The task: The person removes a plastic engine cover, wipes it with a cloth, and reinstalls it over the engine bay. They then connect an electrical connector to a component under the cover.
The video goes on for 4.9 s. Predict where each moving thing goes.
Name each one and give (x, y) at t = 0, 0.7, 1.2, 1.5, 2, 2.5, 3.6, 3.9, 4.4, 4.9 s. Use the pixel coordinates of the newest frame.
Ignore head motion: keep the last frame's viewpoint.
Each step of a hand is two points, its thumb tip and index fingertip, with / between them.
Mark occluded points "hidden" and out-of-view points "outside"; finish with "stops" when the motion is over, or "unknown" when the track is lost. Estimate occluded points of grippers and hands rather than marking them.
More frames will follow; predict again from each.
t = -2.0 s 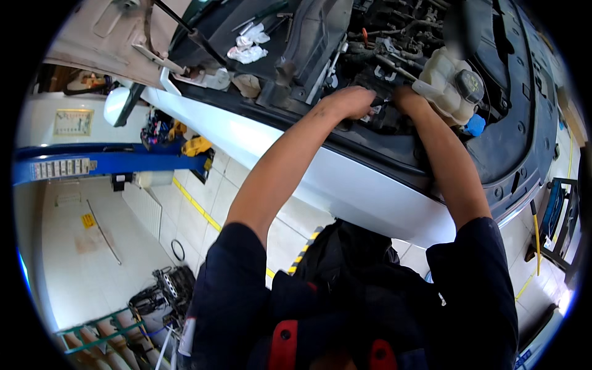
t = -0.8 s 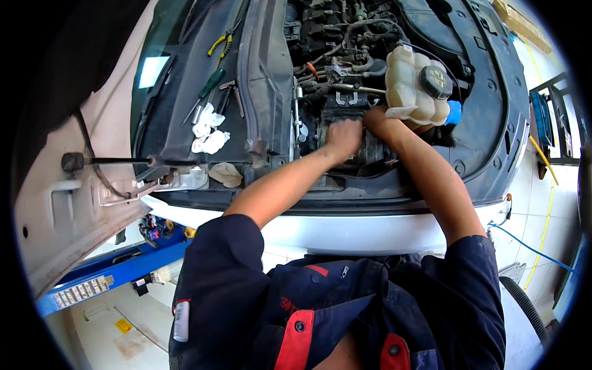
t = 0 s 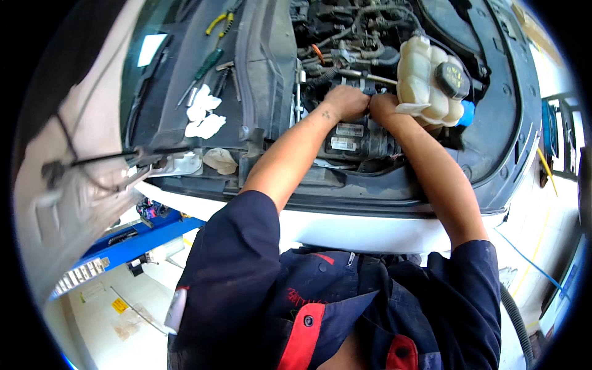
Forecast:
left hand: (362, 107)/(360, 106) (363, 121)/(362, 117) (374, 114)/(367, 114) (372, 133)/(375, 131) (365, 115)/(356, 120) (211, 48)/(213, 43) (219, 80)/(214, 79) (211, 86)/(208, 87) (221, 79)/(219, 77) (223, 77)/(221, 75)
right hand: (375, 109)/(376, 109) (374, 110)/(376, 110) (377, 104)/(378, 101) (378, 132)/(373, 106) (363, 134)/(358, 92) (361, 145)/(364, 126) outside outside outside outside

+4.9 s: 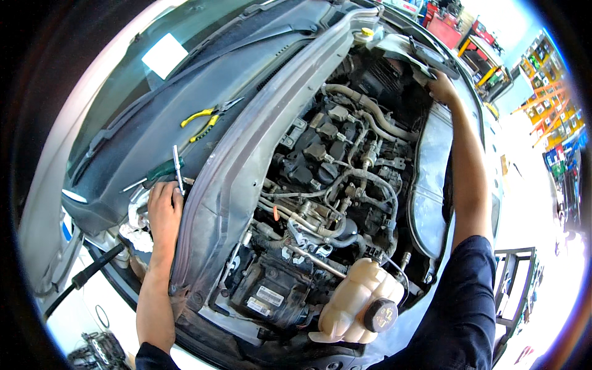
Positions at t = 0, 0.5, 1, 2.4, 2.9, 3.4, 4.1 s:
light gray battery cover flap: (405, 53) (408, 55) (404, 57) (406, 54) hidden hidden (483, 108)
left hand: (176, 190)/(176, 185) (172, 194)/(172, 189) (171, 194)/(171, 189) (169, 196)/(169, 190) (166, 172)/(162, 166) (173, 231)/(161, 195) (458, 341)/(462, 330)
right hand: (430, 75)/(434, 68) (451, 76)/(435, 64) (442, 71)/(439, 68) (443, 75)/(438, 69) (466, 95)/(455, 88) unknown

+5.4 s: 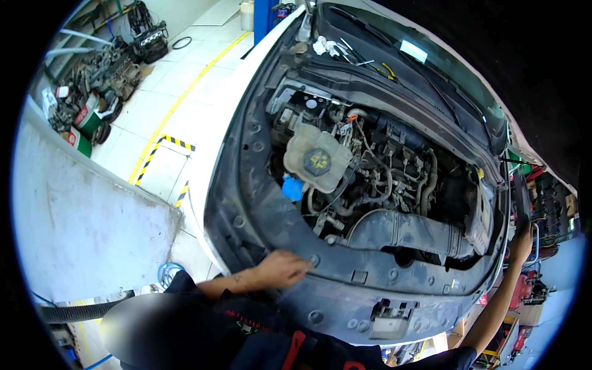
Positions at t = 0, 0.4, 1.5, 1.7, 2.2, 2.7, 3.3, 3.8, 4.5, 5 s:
dark gray plastic engine cover: (522, 199) (326, 148) (231, 58) (262, 52) (288, 46) (259, 59) (262, 55) (251, 40) (255, 50) (242, 46)
left hand: (303, 272)/(308, 267) (194, 172)/(206, 151) (189, 64)/(203, 56) (218, 63)/(229, 55) (243, 62)/(257, 55) (227, 50)/(237, 48) (257, 38)/(254, 31) (283, 22)/(287, 27) (258, 25)/(277, 32) (258, 22)/(273, 33)
right hand: (520, 224)/(526, 218) (454, 200)/(433, 183) (255, 149)/(252, 146) (252, 152)/(250, 150) (254, 142)/(259, 143) (245, 75)/(283, 112) (255, 98)/(263, 90) (221, 73)/(232, 74) (211, 70)/(231, 80) (197, 65)/(216, 69)

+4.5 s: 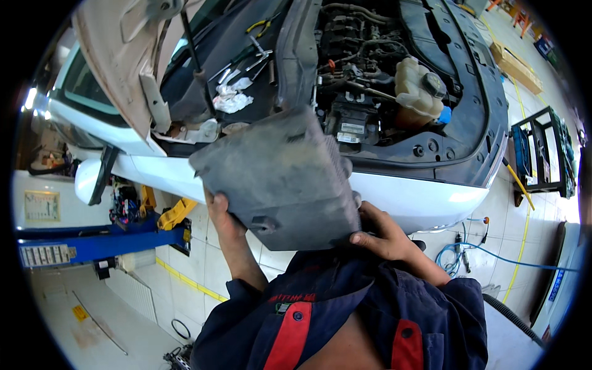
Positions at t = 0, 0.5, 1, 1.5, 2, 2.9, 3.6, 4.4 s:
dark gray plastic engine cover: (282, 183) (273, 212) (291, 173) (314, 108) (328, 100) (355, 107) (325, 52) (331, 50)
left hand: (219, 195)/(211, 169) (198, 205)/(210, 179) (221, 189)/(240, 171) (269, 171)/(280, 154) (277, 164)/(292, 159) (259, 142)/(276, 139) (253, 22)/(273, 22) (259, 36)/(277, 33)
right hand: (349, 242)/(347, 208) (347, 270)/(346, 235) (414, 220)/(382, 181) (464, 146)/(437, 49) (474, 146)/(453, 50) (484, 115)/(453, 65) (408, 67)/(396, 71) (383, 87)/(388, 74)

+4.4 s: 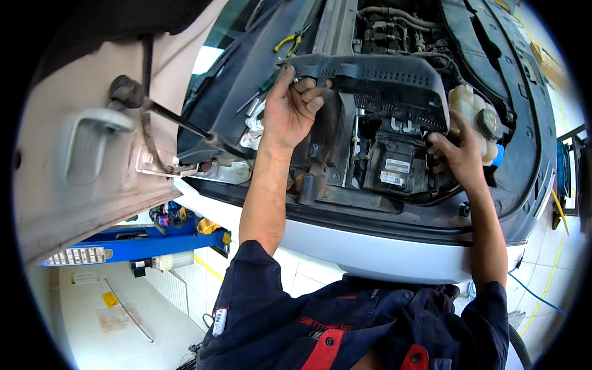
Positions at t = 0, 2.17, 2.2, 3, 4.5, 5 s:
dark gray plastic engine cover: (375, 85) (418, 82) (417, 82) (406, 48) (387, 34) (420, 44)
left hand: (284, 70)/(305, 66) (320, 83)/(331, 76) (318, 83)/(324, 74) (365, 104)/(370, 80) (345, 86)/(350, 71) (368, 80)/(374, 86)
right hand: (435, 132)/(441, 111) (490, 121)/(488, 111) (490, 120)/(488, 109) (457, 118)/(453, 118) (459, 117)/(468, 92) (462, 120)/(468, 109)

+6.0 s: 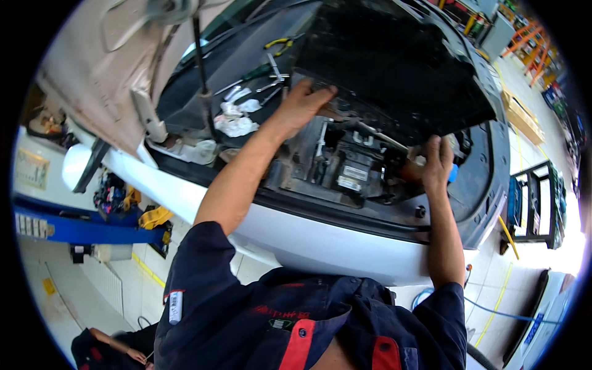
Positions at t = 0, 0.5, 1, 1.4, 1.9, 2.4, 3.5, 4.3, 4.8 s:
dark gray plastic engine cover: (393, 69) (391, 65) (388, 72) (381, 72) (378, 71) (384, 66) (327, 148) (377, 113) (427, 96)
left hand: (331, 88)/(332, 87) (335, 91)/(338, 88) (331, 92)/(332, 87) (327, 88)/(336, 88) (327, 87)/(335, 87) (324, 84)/(331, 84) (332, 96)/(343, 101) (325, 79)/(344, 85) (311, 72)/(324, 75)
right hand: (432, 135)/(424, 138) (433, 134)/(424, 130) (429, 133)/(424, 141) (426, 133)/(420, 137) (426, 132)/(417, 130) (425, 132)/(415, 133) (398, 156)/(371, 137) (422, 135)/(419, 125) (463, 127)/(452, 118)

